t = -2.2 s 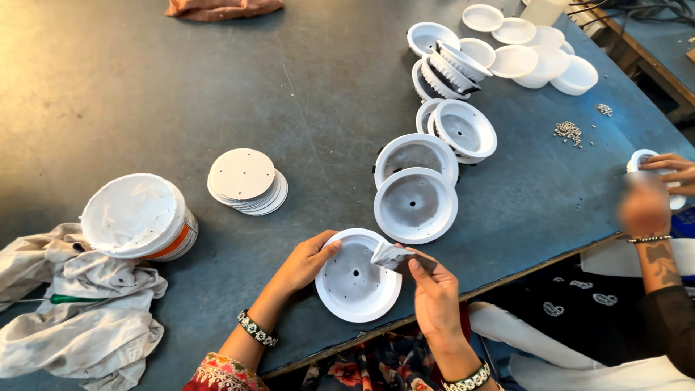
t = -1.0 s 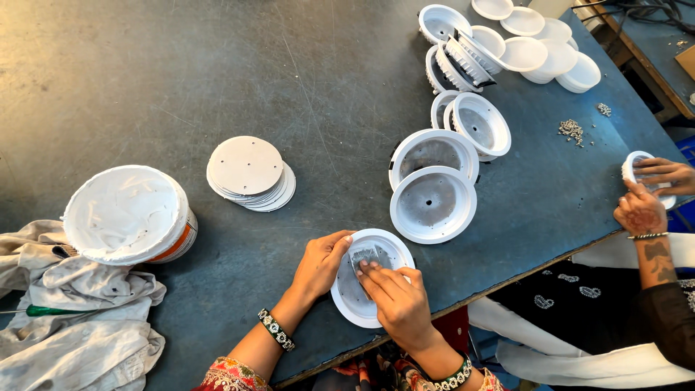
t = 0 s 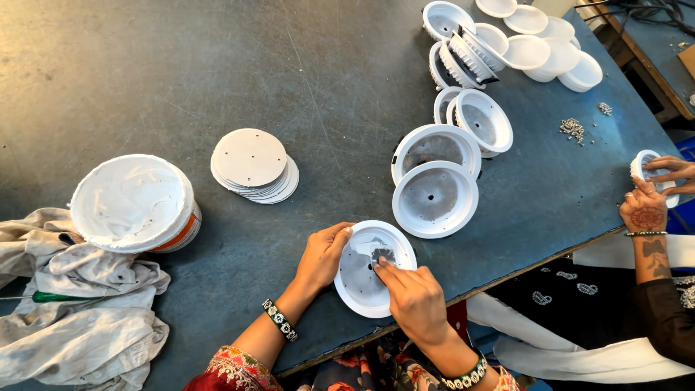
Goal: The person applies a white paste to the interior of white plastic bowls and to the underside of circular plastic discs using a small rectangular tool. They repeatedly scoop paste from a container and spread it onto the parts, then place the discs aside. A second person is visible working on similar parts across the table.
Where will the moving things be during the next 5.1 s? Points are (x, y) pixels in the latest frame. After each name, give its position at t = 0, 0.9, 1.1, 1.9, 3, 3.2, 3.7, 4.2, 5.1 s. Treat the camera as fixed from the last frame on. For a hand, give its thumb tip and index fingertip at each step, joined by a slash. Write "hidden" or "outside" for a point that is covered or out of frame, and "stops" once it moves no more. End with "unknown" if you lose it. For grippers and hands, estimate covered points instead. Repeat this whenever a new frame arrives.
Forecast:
small rectangular scraper: (383, 258) (367, 262) (368, 253) (379, 280) (398, 246) (299, 242) hidden hidden (166, 180)
left hand: (348, 228)/(359, 227) (351, 232)/(362, 228) (351, 233)/(362, 229) (351, 232)/(362, 230) (358, 230)/(365, 229) (360, 227)/(364, 226) stops
right hand: (389, 279)/(379, 264) (379, 287)/(367, 270) (380, 272)/(368, 256) (405, 295)/(384, 287) (413, 266)/(407, 248) (343, 253)/(316, 245) (142, 180)/(114, 199) (157, 183)/(150, 196) (182, 180)/(160, 177)

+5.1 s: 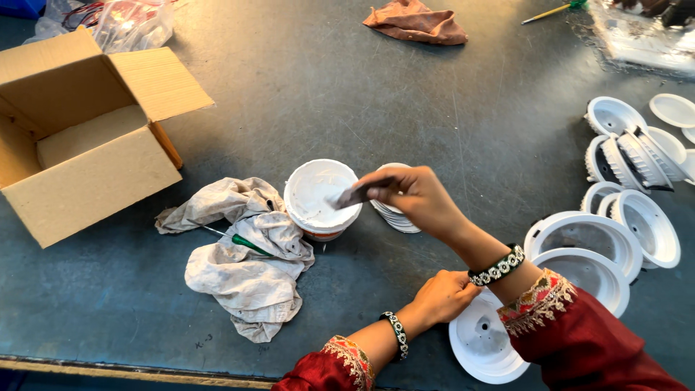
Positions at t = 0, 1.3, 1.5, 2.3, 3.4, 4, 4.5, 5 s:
small rectangular scraper: (362, 192) (485, 312) (493, 323) (491, 305) (479, 302) (506, 317) (497, 336) (483, 314)
white plastic bowl housing: (491, 335) (487, 329) (487, 330) (486, 330) (488, 323) (488, 315) (481, 346) (480, 333)
left hand: (482, 283)/(477, 291) (473, 291)/(476, 286) (469, 291)/(472, 288) (468, 286)/(473, 289) (464, 281)/(470, 284) (458, 276)/(462, 280) (469, 306)/(461, 300) (466, 295)/(460, 287)
right hand: (372, 196)/(358, 189) (490, 342)/(486, 317) (495, 352)/(490, 326) (506, 325)/(497, 307) (500, 313)/(485, 306) (521, 325)/(510, 311) (512, 351)/(506, 335) (491, 334)/(487, 312)

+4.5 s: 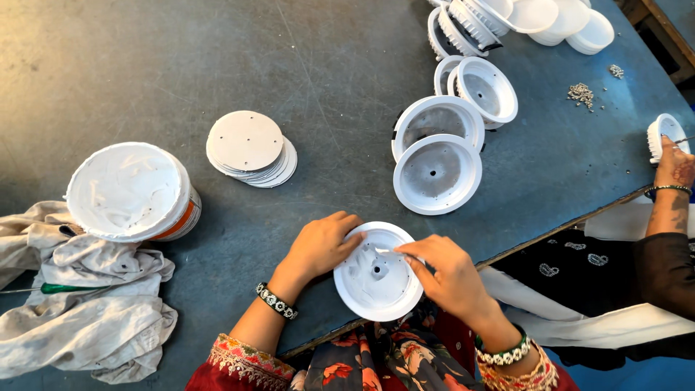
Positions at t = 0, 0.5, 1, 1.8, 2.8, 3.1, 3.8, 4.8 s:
small rectangular scraper: (393, 252) (374, 237) (367, 240) (390, 245) (393, 272) (429, 252) (424, 247) (405, 301)
white plastic bowl housing: (378, 270) (371, 260) (372, 259) (374, 259) (379, 258) (393, 270) stops
flat round disc with holes: (245, 140) (245, 140) (245, 140) (245, 140) (245, 140) (245, 140) (253, 129) (359, 327)
left hand: (365, 233)/(358, 229) (359, 224)/(354, 217) (355, 221)/(352, 215) (353, 219)/(352, 212) (353, 213)/(352, 205) (344, 193)/(336, 181) (272, 139)/(228, 102) (288, 317)/(361, 279)
right hand: (410, 259)/(400, 247) (387, 252)/(377, 234) (383, 264)/(367, 245) (405, 260)/(389, 245) (420, 279)/(397, 266) (429, 258)/(423, 244) (432, 250)/(425, 238) (422, 302)/(411, 287)

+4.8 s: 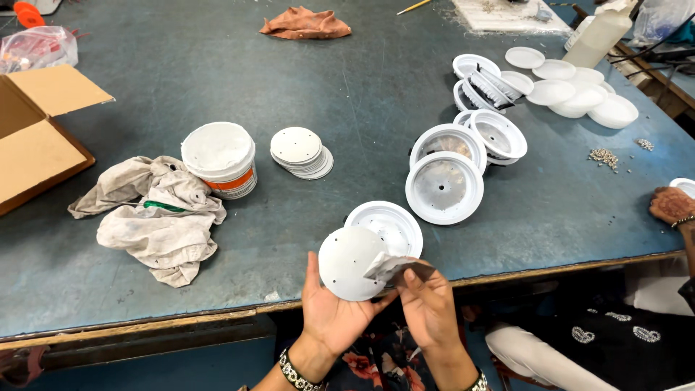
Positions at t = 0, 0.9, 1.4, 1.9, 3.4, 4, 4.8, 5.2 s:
small rectangular scraper: (397, 269) (385, 277) (380, 277) (418, 277) (382, 282) (392, 279) (359, 309) (383, 289)
flat round disc with holes: (354, 263) (377, 285) (363, 273) (359, 265) (374, 278) (365, 275) (344, 271) (357, 276)
left hand: (307, 255)/(364, 241) (372, 323)/(374, 245) (351, 294)/(357, 238) (330, 271)/(360, 231) (377, 314)/(367, 244) (357, 305)/(360, 241) (321, 284)/(339, 235) (334, 288)/(361, 239)
right hand: (411, 272)/(404, 260) (396, 300)/(394, 281) (394, 299)/(383, 277) (424, 292)/(420, 274) (391, 298)/(389, 280) (403, 291)/(401, 275) (381, 336)/(368, 324) (407, 312)/(395, 297)

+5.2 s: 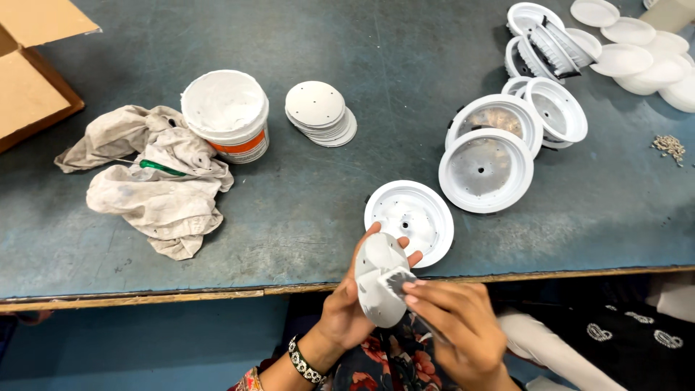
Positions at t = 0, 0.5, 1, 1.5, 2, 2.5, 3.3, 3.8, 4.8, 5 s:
small rectangular scraper: (402, 285) (411, 282) (395, 290) (383, 307) (410, 288) (351, 161) hidden hidden (242, 109) (245, 104)
flat round disc with holes: (381, 279) (389, 286) (384, 281) (375, 278) (371, 276) (335, 133) (370, 155) (362, 148) (360, 151) (354, 148)
left hand: (348, 283)/(379, 222) (364, 299)/(385, 229) (356, 296)/(377, 226) (339, 286)/(367, 221) (338, 281)/(367, 217) (304, 116)/(340, 99) (349, 129)/(374, 125) (340, 124)/(370, 117) (340, 124)/(370, 114) (332, 120)/(366, 108)
right hand: (427, 313)/(417, 298) (427, 301)/(425, 284) (412, 314)/(408, 296) (404, 331)/(393, 316) (433, 307)/(432, 293) (389, 184)/(365, 168) (234, 97)/(218, 105) (241, 114)/(244, 118) (248, 105)/(237, 102) (248, 103)/(239, 99)

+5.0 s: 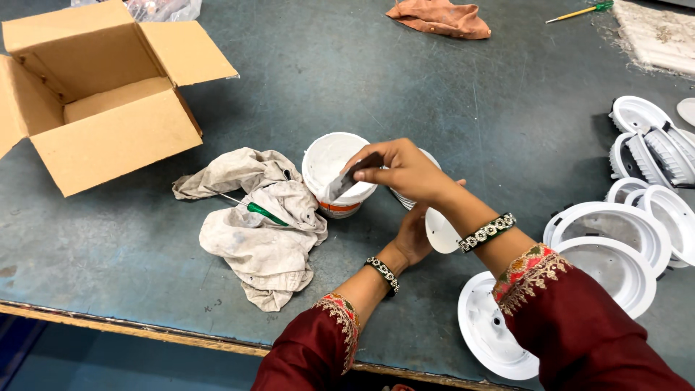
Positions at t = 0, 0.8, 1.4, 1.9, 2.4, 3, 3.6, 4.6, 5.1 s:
small rectangular scraper: (352, 176) (491, 227) (469, 249) (468, 273) (484, 261) (470, 276) (500, 252) (494, 247) (478, 258)
flat round disc with holes: (443, 227) (433, 217) (448, 230) (445, 228) (456, 237) (454, 238) (463, 247) (458, 246) (452, 241)
left hand: (429, 198)/(459, 186) (411, 189)/(448, 183) (426, 210)/(455, 191) (424, 209)/(445, 185) (442, 226)/(460, 196) (448, 231)/(457, 198) (450, 237)/(469, 206) (446, 232)/(464, 207) (443, 226)/(455, 202)
right hand: (356, 176)/(347, 170) (507, 236)/(504, 223) (482, 267)/(474, 250) (487, 294)/(479, 276) (500, 273)/(491, 259) (490, 287)/(481, 276) (508, 261)/(504, 247) (508, 258)/(502, 245) (491, 273)/(484, 258)

